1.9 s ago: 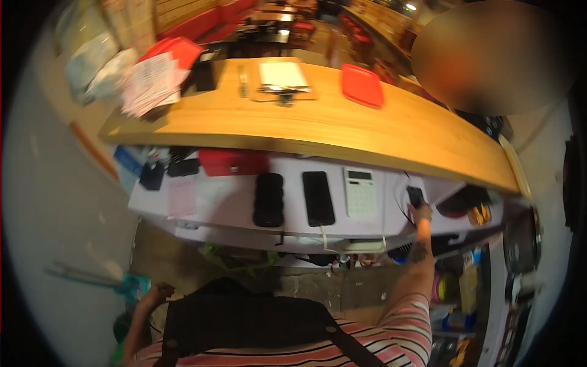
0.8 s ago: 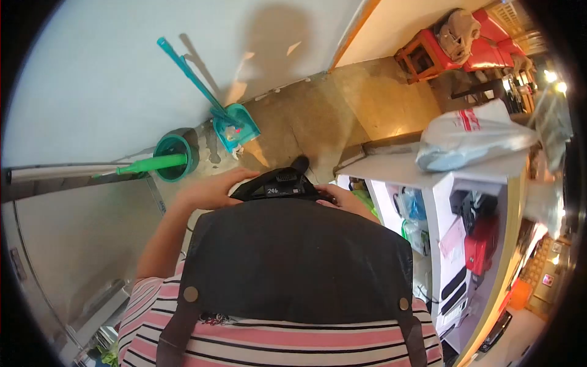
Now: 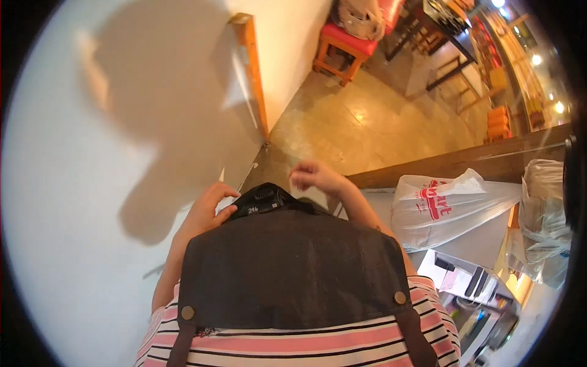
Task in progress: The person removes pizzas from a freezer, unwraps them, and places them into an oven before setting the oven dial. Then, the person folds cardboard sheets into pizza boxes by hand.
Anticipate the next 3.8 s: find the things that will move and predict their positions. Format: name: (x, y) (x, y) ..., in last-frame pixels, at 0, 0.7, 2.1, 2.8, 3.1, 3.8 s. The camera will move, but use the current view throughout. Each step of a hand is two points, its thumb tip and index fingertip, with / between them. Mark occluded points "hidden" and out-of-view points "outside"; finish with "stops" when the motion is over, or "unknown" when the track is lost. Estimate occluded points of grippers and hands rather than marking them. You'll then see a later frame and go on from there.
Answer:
left hand: (233, 210)/(232, 202) (349, 39)/(357, 34) (515, 99)/(515, 101) (542, 158)/(541, 157) (550, 190)/(549, 192) (553, 221)/(551, 223)
right hand: (292, 187)/(291, 186) (370, 82)/(370, 84) (500, 123)/(498, 125) (530, 170)/(529, 171) (538, 192)/(537, 193) (551, 227)/(550, 228)

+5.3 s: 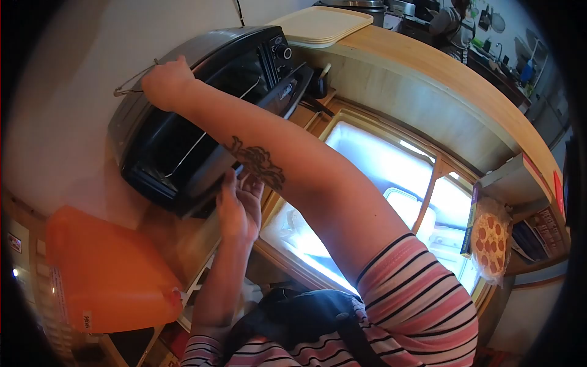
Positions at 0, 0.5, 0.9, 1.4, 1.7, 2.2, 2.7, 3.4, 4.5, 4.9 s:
glass oven door: (240, 151) (283, 178) (285, 190) (285, 200) (311, 212) (320, 210) (338, 220) (339, 208) (342, 214) (342, 214)
cardboard pizza box: (504, 220) (504, 220) (498, 213) (493, 206) (486, 201) (507, 212) (504, 203) stops
pepperoni pizza: (490, 243) (490, 243) (483, 244) (476, 243) (469, 243) (502, 249) (499, 244) stops
metal spatula with black handle: hidden hidden hidden hidden hidden (475, 103) (377, 72) (396, 69) (403, 80) (405, 77)
black cup with a brush: (318, 85) (318, 85) (318, 85) (318, 85) (318, 85) (318, 85) (318, 85) (318, 85) (348, 64) (346, 65)
clear plastic wrap: (490, 240) (490, 240) (484, 242) (478, 240) (472, 240) (508, 246) (504, 238) stops
left hand: (227, 170)/(239, 158) (296, 227)/(307, 210) (305, 238)/(314, 230) (316, 250)/(321, 240) (357, 268)/(357, 255) (403, 286)/(399, 276) (397, 335)/(397, 314) (383, 332)/(386, 310) (395, 61)/(359, 32) (388, 57)/(360, 33)
right hand: (160, 94)/(159, 92) (445, 193)/(451, 184) (510, 262)/(513, 262) (501, 259)/(503, 252) (502, 256)/(503, 250) (502, 228)/(505, 220) (380, 93)/(377, 81) (402, 82)/(389, 72) (394, 105)/(391, 93) (395, 105)/(392, 94)

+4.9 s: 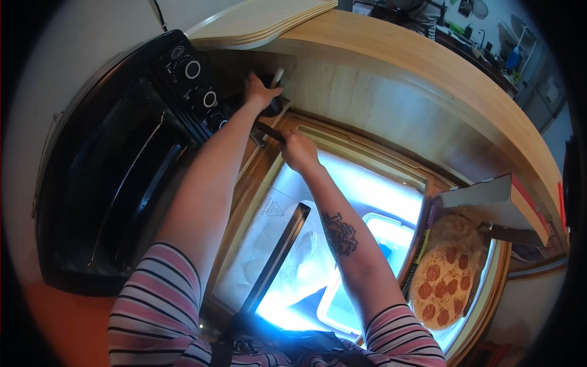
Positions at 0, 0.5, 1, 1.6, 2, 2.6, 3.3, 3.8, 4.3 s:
metal spatula with black handle: (260, 127) (272, 128) (303, 171) (384, 232) (442, 358) outside outside outside (484, 353)
black cup with a brush: (269, 97) (289, 91) (326, 27) (333, 20) stops
clear plastic wrap: (443, 280) (443, 280) (443, 280) (443, 280) (443, 280) (455, 292) (444, 284) (396, 248) (403, 310)
left hand: (282, 90)/(252, 72) (303, 90)/(283, 51) (347, 9)/outside (354, 4)/outside (383, 296)/(392, 283) (446, 309)/(446, 303) (420, 303)/(415, 290) (373, 258)/(377, 237) (401, 350)/(427, 339)
right hand: (283, 146)/(282, 133) (301, 148)/(299, 138) (347, 197)/(349, 177) (370, 258)/(379, 238) (426, 363)/(436, 351) outside outside outside outside/(466, 358)

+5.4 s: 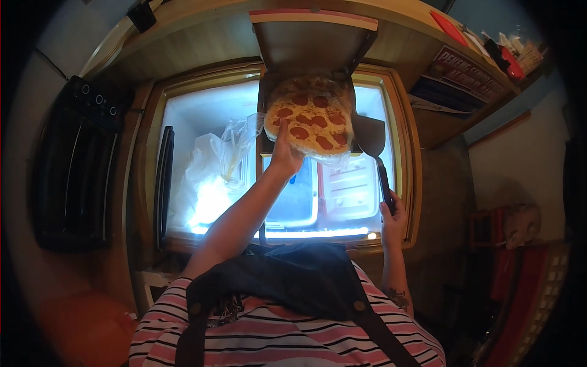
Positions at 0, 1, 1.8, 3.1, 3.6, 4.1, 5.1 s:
pepperoni pizza: (309, 122) (261, 83) (283, 119) (82, 149) (22, 176) (40, 185) (42, 190)
metal spatula with black handle: (375, 153) (320, 154) hidden (348, 100) (348, 100) (348, 100) hidden
clear plastic wrap: (321, 154) (282, 121) (290, 182) (174, 261) hidden (44, 234) (42, 216)
left hand: (282, 119)/(296, 114) (205, 94)/(232, 69) (205, 121)/(243, 101) (114, 186)/(100, 173) (57, 168)/(46, 170) (80, 166)/(79, 165) (70, 149)/(71, 148)
right hand: (382, 203)/(388, 191) (348, 184)/(348, 170) (318, 137)/(307, 131) (143, 40)/(78, 73) unknown

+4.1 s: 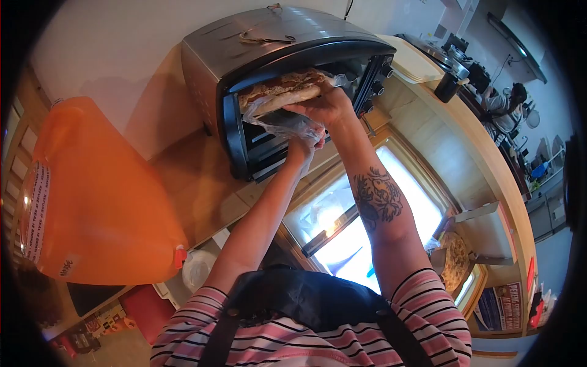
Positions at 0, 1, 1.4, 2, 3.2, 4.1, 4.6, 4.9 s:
pepperoni pizza: (284, 93) (274, 92) (271, 90) (269, 95) stops
ham and sausage pizza: (454, 261) (454, 261) (454, 261) (454, 261) (454, 261) (447, 263) (444, 248) (453, 238)
metal spatula with black handle: (438, 266) hidden hidden hidden (429, 273) (460, 292) stops
clear plastic wrap: (286, 122) (280, 108) (283, 104) (303, 108) (442, 266) stops
clear plastic wrap: (454, 261) (454, 261) (454, 261) (454, 261) (454, 261) (447, 262) (444, 252) (452, 244)
left hand: (321, 130)/(321, 129) (320, 112)/(320, 112) (327, 118)/(329, 116) (346, 131)/(346, 131) (426, 239)/(422, 214) (461, 266)/(458, 259) (464, 241)/(464, 237) (471, 233)/(472, 227)
right hand: (321, 77)/(298, 73) (297, 72)/(290, 76) (294, 57)/(281, 63) (298, 102)/(306, 85) (449, 308)/(456, 301) (460, 326)/(465, 321) (464, 320)/(471, 315) (459, 311)/(465, 304)

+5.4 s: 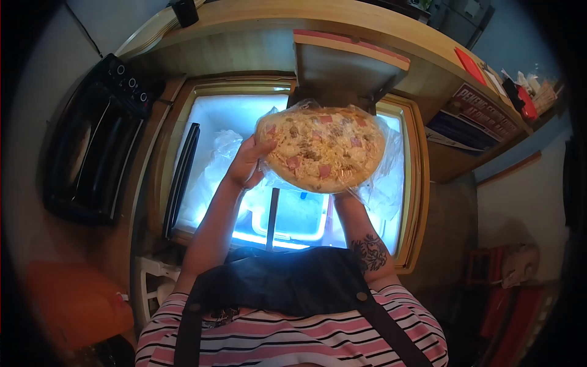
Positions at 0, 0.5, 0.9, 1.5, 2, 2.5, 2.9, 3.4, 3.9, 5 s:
ham and sausage pizza: (320, 149) hidden hidden hidden hidden hidden (146, 179) (116, 166) (114, 164) (103, 166)
clear plastic wrap: (330, 151) (310, 159) (290, 167) (228, 161) (206, 171) (193, 209) (175, 214) (146, 181) (140, 175) (117, 164)
left hand: (273, 140)/(280, 129) (244, 140)/(216, 121) (307, 155)/(296, 151) (149, 168)/(153, 164) (157, 214)/(159, 202) (181, 259)/(180, 250) (105, 210)/(115, 199) (94, 203)/(98, 190) (102, 193)/(103, 184) (97, 182)/(105, 174)

